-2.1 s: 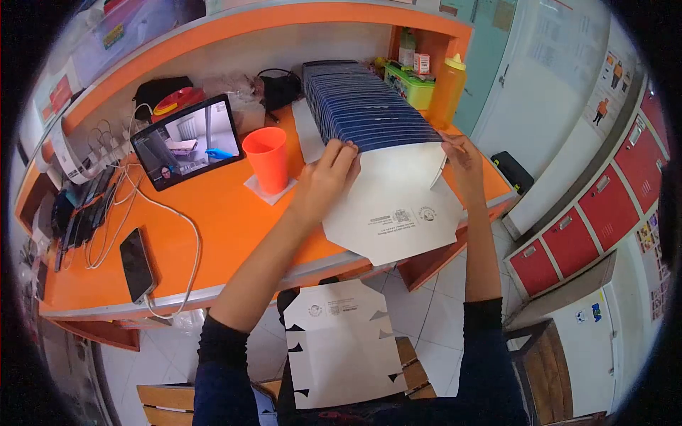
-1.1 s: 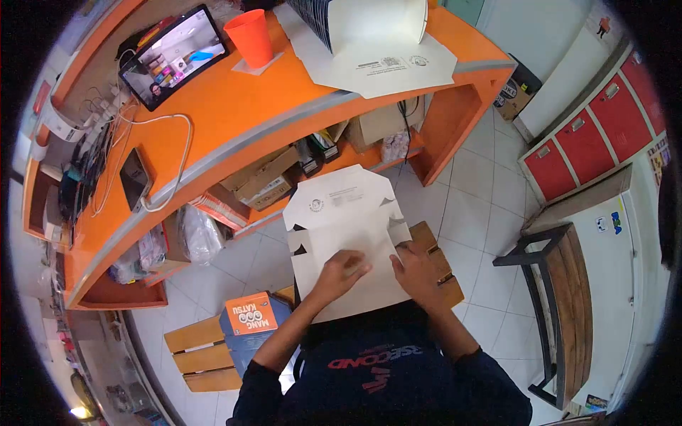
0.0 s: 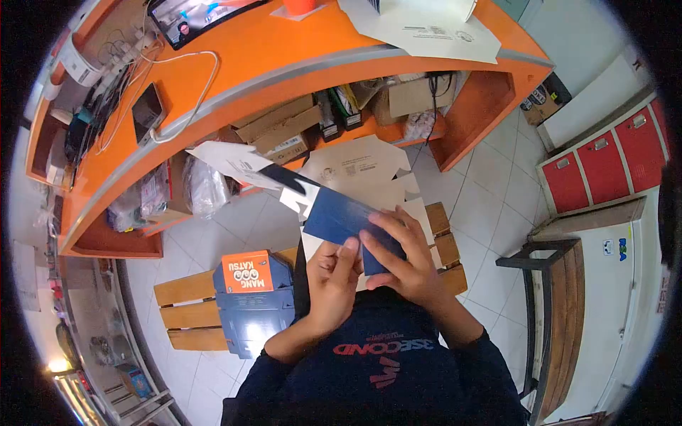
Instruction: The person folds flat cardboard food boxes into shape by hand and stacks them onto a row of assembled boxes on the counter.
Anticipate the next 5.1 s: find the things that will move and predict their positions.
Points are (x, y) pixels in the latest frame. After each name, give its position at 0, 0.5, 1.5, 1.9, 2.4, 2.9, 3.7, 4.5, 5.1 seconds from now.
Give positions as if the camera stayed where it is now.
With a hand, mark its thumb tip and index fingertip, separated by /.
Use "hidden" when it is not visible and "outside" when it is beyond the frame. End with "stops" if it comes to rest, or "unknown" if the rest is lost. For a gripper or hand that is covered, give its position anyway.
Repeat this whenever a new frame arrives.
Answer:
blue and white cardboard food box: (320, 204) (328, 198) (349, 234) (379, 212) (337, 213) (330, 210) (313, 196) (330, 162) outside
left hand: (349, 236)/(354, 245) (335, 261)/(347, 258) (353, 254)/(334, 235) (350, 284)/(351, 243) (347, 254)/(348, 246) (343, 228)/(347, 229) (270, 196)/(284, 180) (391, 196)/(388, 199) (506, 27)/outside
right hand: (362, 287)/(363, 234) (388, 237)/(373, 203) (366, 248)/(362, 240) (454, 161)/(440, 157) (397, 221)/(399, 205) (357, 211)/(356, 198) (361, 280)/(351, 254) (389, 203)/(402, 181) (552, 24)/outside

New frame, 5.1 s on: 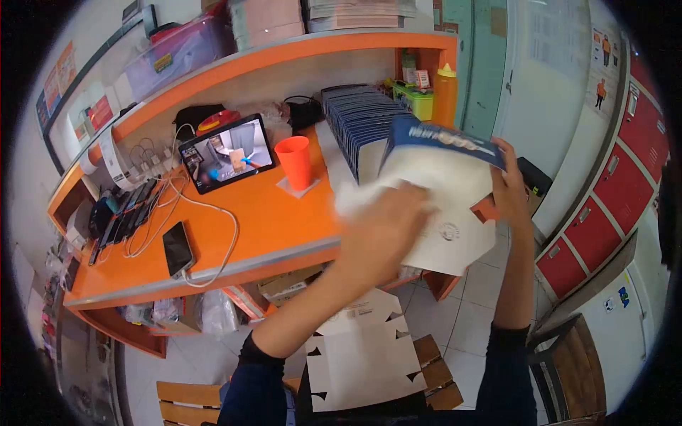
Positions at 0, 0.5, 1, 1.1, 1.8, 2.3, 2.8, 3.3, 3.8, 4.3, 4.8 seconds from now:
blue and white cardboard food box: (432, 192) (403, 191) (401, 197) (400, 196) (402, 195) (401, 195) (399, 189) stops
left hand: (435, 222)/(423, 199) (365, 189)/(343, 169) (364, 171)/(359, 142) (363, 170)/(359, 142) (374, 203)/(345, 147) (368, 202)/(343, 145) (369, 189)/(344, 139) (367, 159)/(363, 140) (365, 156)/(360, 140) (341, 397)/(339, 363) (374, 375)/(373, 362)
right hand: (494, 167)/(494, 138) (436, 159)/(442, 147) (438, 164)/(436, 145) (438, 159)/(433, 151) (435, 186)/(436, 178) (435, 184)/(443, 168) (433, 178)/(440, 156) (437, 144)/(430, 133) (433, 141)/(430, 138) (410, 360)/(423, 342) (391, 378)/(392, 367)

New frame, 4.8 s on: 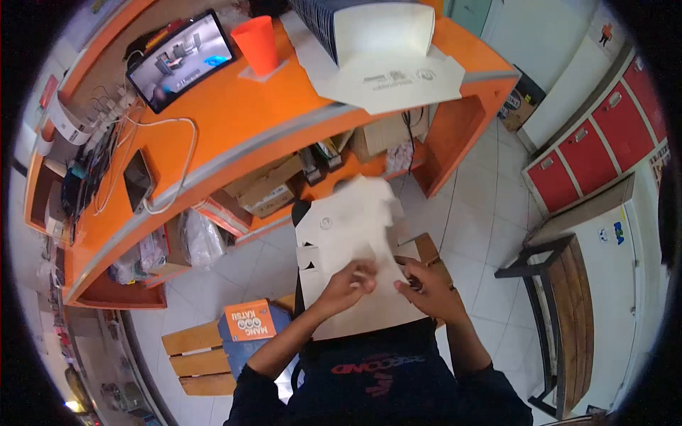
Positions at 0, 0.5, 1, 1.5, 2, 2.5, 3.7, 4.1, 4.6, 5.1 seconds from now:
blue and white cardboard food box: (357, 256) (298, 261) (274, 277) (337, 283) (327, 296) (361, 265) (325, 272) (310, 248) (305, 256) (304, 236)
left hand: (375, 283)/(371, 267) (309, 291)/(316, 279) (311, 315)/(316, 296) (330, 331)/(337, 328) (333, 313)/(341, 309) (317, 345)/(266, 277) (334, 285)/(339, 281) (296, 265)/(305, 248) (299, 263)/(310, 244) (325, 249)/(347, 261)
right hand: (395, 287)/(394, 273) (350, 345)/(332, 321) (327, 330)/(320, 297) (334, 275)/(324, 263) (338, 302)/(338, 297) (413, 233)/(403, 236) (344, 274)/(343, 268) (328, 307)/(307, 286) (330, 292)/(332, 261) (351, 275)/(360, 258)

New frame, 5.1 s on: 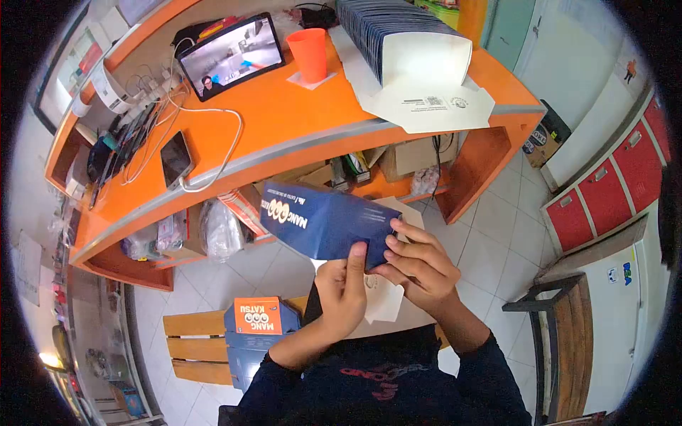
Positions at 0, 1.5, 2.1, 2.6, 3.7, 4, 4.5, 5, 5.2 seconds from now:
blue and white cardboard food box: (336, 232) (429, 100) (426, 100) (425, 98) (426, 91) stops
blue and white cardboard food box: (383, 260) (383, 260) (383, 260) (383, 260) (383, 260) (383, 260) (378, 263) (373, 260) (368, 245)
left hand: (357, 243)/(373, 259) (401, 75)/(383, 29) (398, 74)/(378, 30) (397, 101)/(369, 35) (392, 48)/(387, 31) (391, 42)/(387, 30) (389, 311)/(384, 301) (397, 269)/(401, 269) (386, 266)/(394, 260)
right hand: (374, 273)/(386, 257) (472, 70)/(473, 52) (467, 58)/(471, 66) (467, 92)/(466, 82) (469, 45)/(459, 36) (468, 41)/(461, 36) (429, 281)/(431, 272) (429, 297)/(431, 270) (402, 307)/(408, 272)

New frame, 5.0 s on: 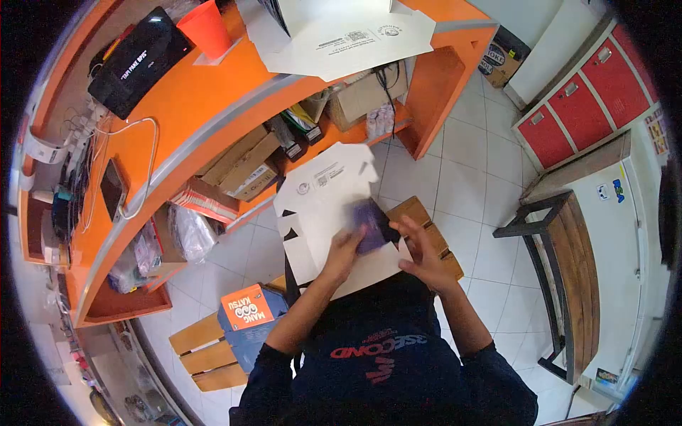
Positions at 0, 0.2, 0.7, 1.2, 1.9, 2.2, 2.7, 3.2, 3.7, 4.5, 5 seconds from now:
blue and white cardboard food box: (336, 222) (323, 210) (283, 235) (306, 230) (341, 263) (338, 282) (359, 244) (332, 236) (336, 238) (346, 228) (310, 231)
left hand: (363, 226)/(368, 224) (344, 230)/(352, 221) (340, 263)/(338, 245) (365, 282)/(369, 264) (342, 303)/(350, 294) (351, 308)/(358, 300) (356, 321)/(354, 296) (343, 267)/(346, 263) (354, 254)/(360, 248) (342, 230)/(352, 221) (301, 227)/(315, 216)
right hand: (400, 255)/(397, 221) (373, 272)/(368, 233) (345, 276)/(342, 235) (370, 280)/(371, 239) (352, 255)/(352, 251) (353, 292)/(347, 279) (416, 173)/(402, 172) (389, 228)/(387, 218) (364, 224)/(367, 214) (352, 259)/(351, 241) (337, 268)/(334, 244)

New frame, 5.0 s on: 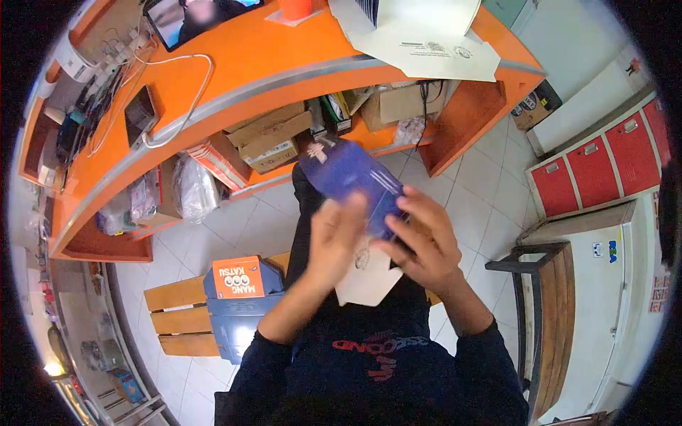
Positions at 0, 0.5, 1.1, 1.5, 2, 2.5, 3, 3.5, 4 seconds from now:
blue and white cardboard food box: (357, 208) (386, 182) (432, 86) (472, 53) (442, 25) (443, 25) (446, 24) (443, 25) (436, 35)
left hand: (354, 200)/(367, 194) (401, 178)/(412, 174) (518, 156)/(514, 125) (453, 44)/(428, 29) (395, 13)/outside (389, 6)/outside (386, 7)/outside (385, 10)/outside (392, 17)/outside
right hand: (378, 249)/(390, 223) (416, 230)/(433, 206) (514, 147)/(531, 74) (520, 43)/(514, 29) (483, 27)/(490, 4) (486, 32)/(488, 2) (490, 22)/(487, 0) (489, 14)/(479, 1) (472, 30)/(475, 28)

